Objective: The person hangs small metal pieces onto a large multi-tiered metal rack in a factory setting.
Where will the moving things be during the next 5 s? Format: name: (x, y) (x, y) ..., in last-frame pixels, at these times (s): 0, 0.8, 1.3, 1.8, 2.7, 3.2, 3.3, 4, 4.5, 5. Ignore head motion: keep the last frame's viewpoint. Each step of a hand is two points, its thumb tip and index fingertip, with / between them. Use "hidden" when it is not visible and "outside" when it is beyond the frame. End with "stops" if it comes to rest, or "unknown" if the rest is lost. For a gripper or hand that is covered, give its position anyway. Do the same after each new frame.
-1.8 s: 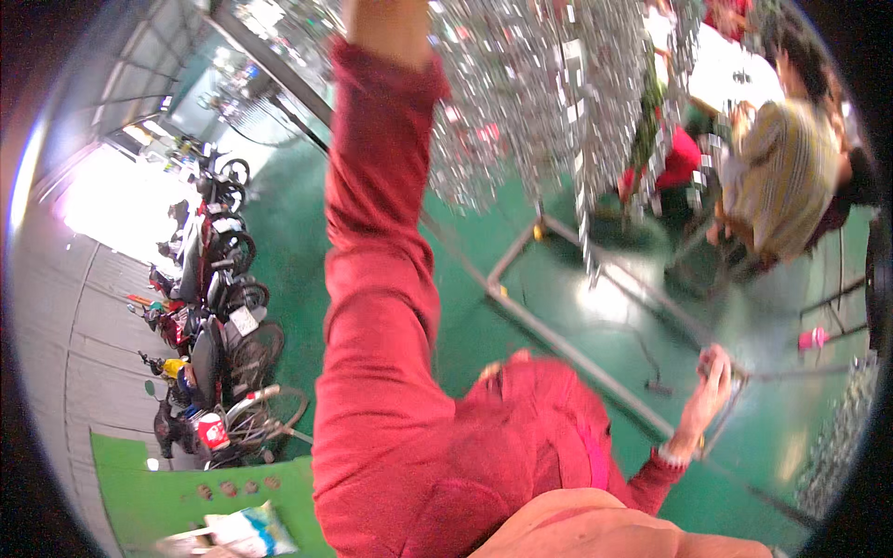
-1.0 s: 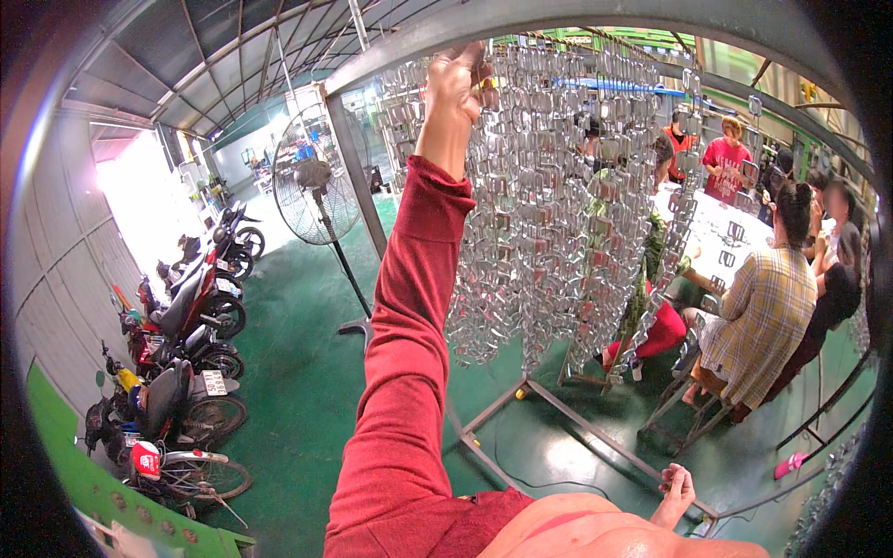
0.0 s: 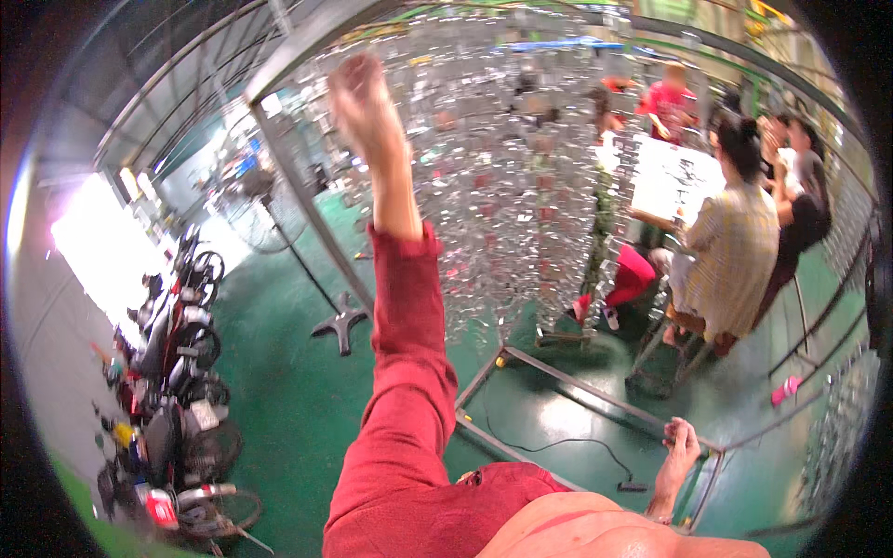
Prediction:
string of shiny metal pieces: hidden (587, 211) (582, 227) (514, 238) (416, 207) (435, 203) (441, 206) hidden hidden hidden
string of shiny metal pieces: hidden hidden hidden hidden hidden hidden hidden hidden (565, 220) (535, 247)
left hand: (392, 56)/(387, 60) (612, 15)/(607, 8) (606, 32)/(604, 29) (481, 36)/(485, 34) (381, 26)/(385, 25) (406, 18)/(410, 21) (411, 24)/(412, 27) (635, 29)/(611, 19) (604, 11)/(605, 2) (574, 4)/(577, 7)
right hand: (687, 424)/(675, 423) (708, 467)/(699, 464) (702, 451)/(691, 450) (690, 427)/(678, 428) (686, 430)/(675, 430) (690, 441)/(681, 439) (689, 445)/(678, 445) (701, 463)/(690, 461) (710, 486)/(702, 481) (700, 463)/(692, 459)

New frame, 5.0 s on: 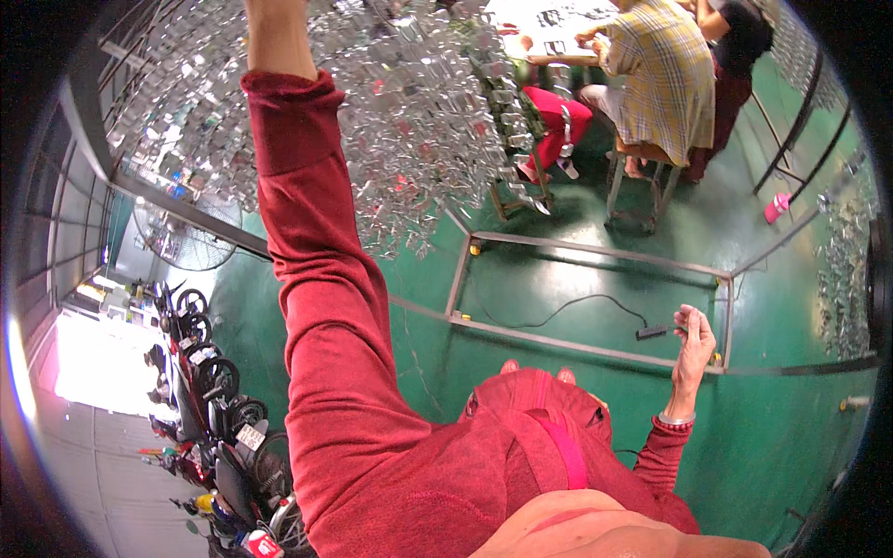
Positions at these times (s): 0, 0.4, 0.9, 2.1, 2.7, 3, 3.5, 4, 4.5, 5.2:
string of shiny metal pieces: (384, 139) (350, 147) (273, 175) hidden hidden hidden hidden hidden hidden hidden
string of shiny metal pieces: hidden hidden hidden (467, 28) (467, 28) (465, 16) (425, 17) (300, 147) (231, 212) (239, 190)
left hand: outside (227, 2)/outside (152, 75)/(160, 70) (148, 85)/(149, 80) outside outside outside outside (146, 93)/(149, 88) (147, 59)/(167, 46)
right hand: (696, 310)/(685, 305) (667, 280)/(655, 281) (659, 267)/(647, 268) (669, 277)/(655, 278) (690, 310)/(678, 309) (702, 304)/(693, 302) (693, 292)/(684, 289) (680, 281)/(669, 281) (667, 269)/(654, 272) (663, 281)/(653, 279)

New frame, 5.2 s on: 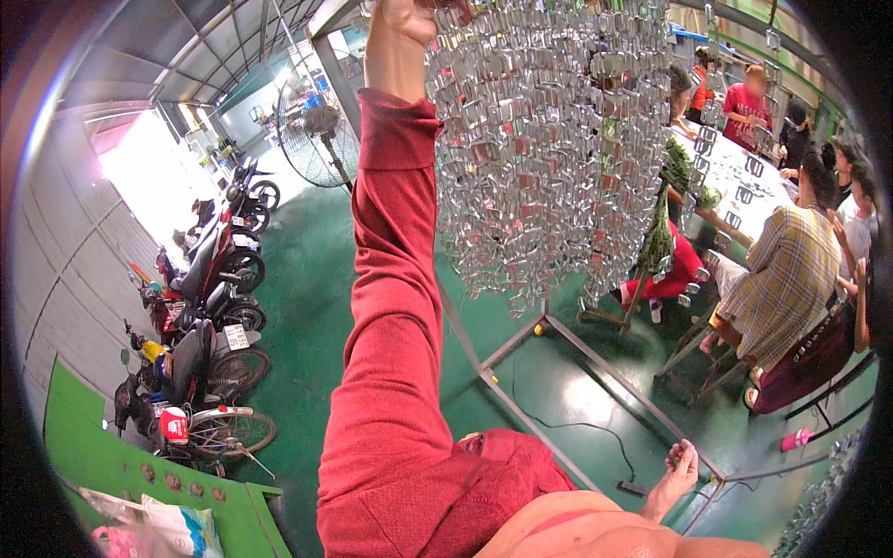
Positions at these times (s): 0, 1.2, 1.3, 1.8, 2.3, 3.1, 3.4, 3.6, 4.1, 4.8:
string of shiny metal pieces: hidden hidden hidden (643, 172) (637, 188) (558, 226) (466, 192) (444, 171) (440, 165) hidden
left hand: outside (721, 75)/(704, 66) (728, 37)/(707, 29) (700, 3)/outside outside (541, 5)/(538, 2) outside/(426, 2) outside/(419, 2) outside (484, 47)/(485, 44)
right hand: (692, 449)/(685, 443) (699, 446)/(690, 441) (694, 452)/(685, 448) (694, 499)/(687, 493) (694, 489)/(686, 483) (677, 439)/(665, 437) (668, 444)/(658, 442) (667, 442)/(657, 440) (662, 436)/(652, 434) (679, 439)/(669, 437)

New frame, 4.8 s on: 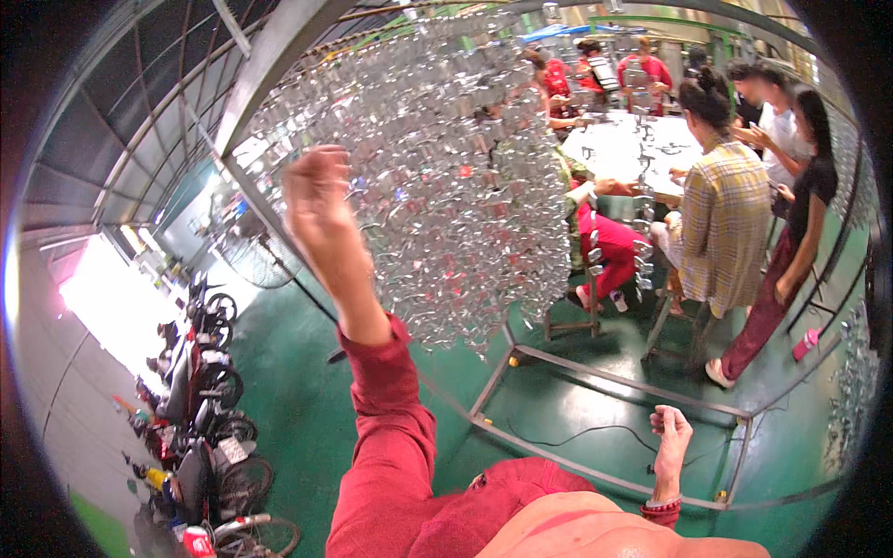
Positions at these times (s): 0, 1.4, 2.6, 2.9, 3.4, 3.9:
string of shiny metal pieces: hidden (585, 239) (353, 269) (340, 256) (337, 230) (352, 253)
left hand: (336, 145)/(340, 139) outside (267, 138)/(275, 134) (260, 117)/(269, 111) (247, 112)/(263, 101) (255, 118)/(268, 109)
right hand: (671, 408)/(660, 410) (704, 461)/(697, 456) (654, 419)/(642, 422) (640, 414)/(629, 417) (627, 412)/(617, 414) (631, 376)/(624, 370)

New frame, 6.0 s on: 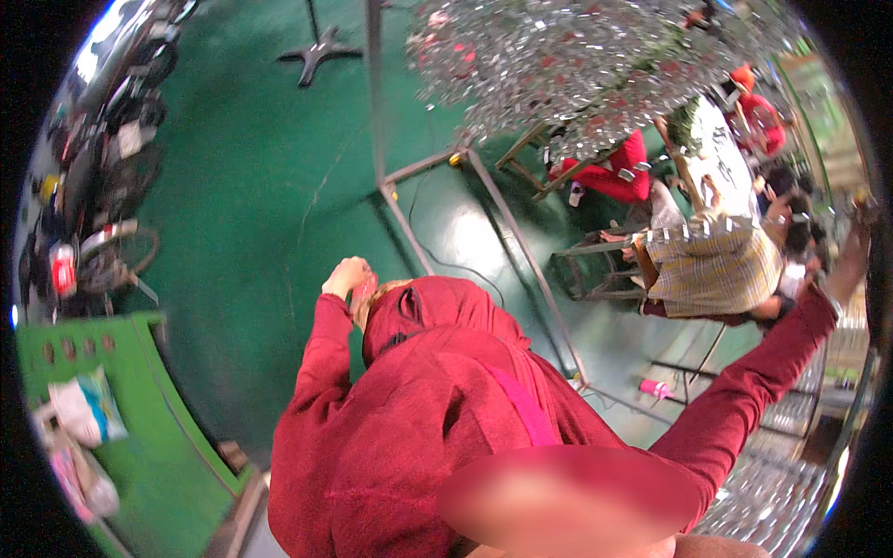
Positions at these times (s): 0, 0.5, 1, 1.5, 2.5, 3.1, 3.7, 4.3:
string of shiny metal pieces: (705, 230) (697, 248) (684, 127) (697, 66) (703, 72) stops
string of shiny metal pieces: hidden hidden hidden hidden hidden (744, 132) (728, 140) (717, 192)
left hand: (369, 274)/(367, 271) (358, 207)/(359, 202) (325, 216)/(326, 211) (310, 219)/(312, 216) (312, 219)/(314, 216) (333, 249)/(333, 245) (337, 256)/(337, 251) (335, 231)/(336, 227)

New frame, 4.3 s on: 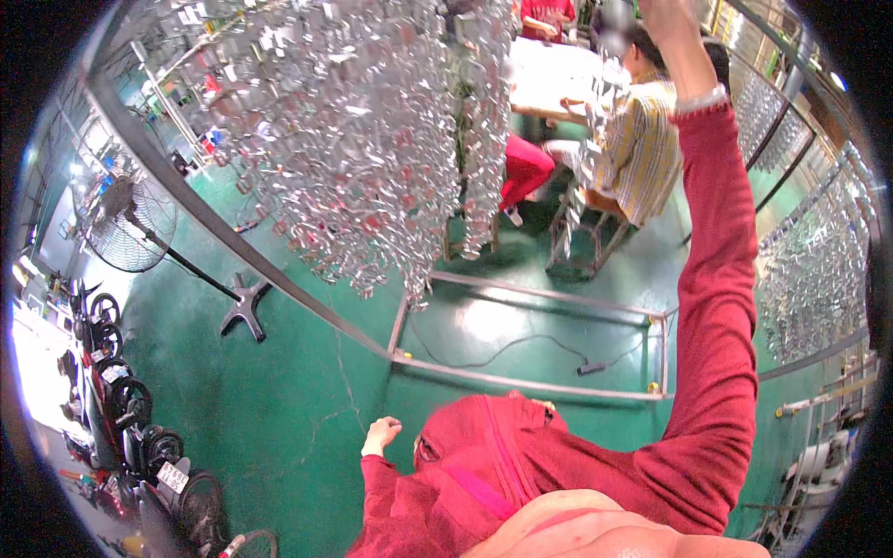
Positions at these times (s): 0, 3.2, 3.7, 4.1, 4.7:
left hand: (401, 426)/(398, 422) (418, 414)/(420, 402) (477, 462)/(470, 463) (485, 487)/(479, 485) (487, 467)/(474, 458)
right hand: outside (563, 455)/(566, 442) (606, 449)/(607, 439) (618, 508)/(617, 502) (614, 485)/(613, 480)

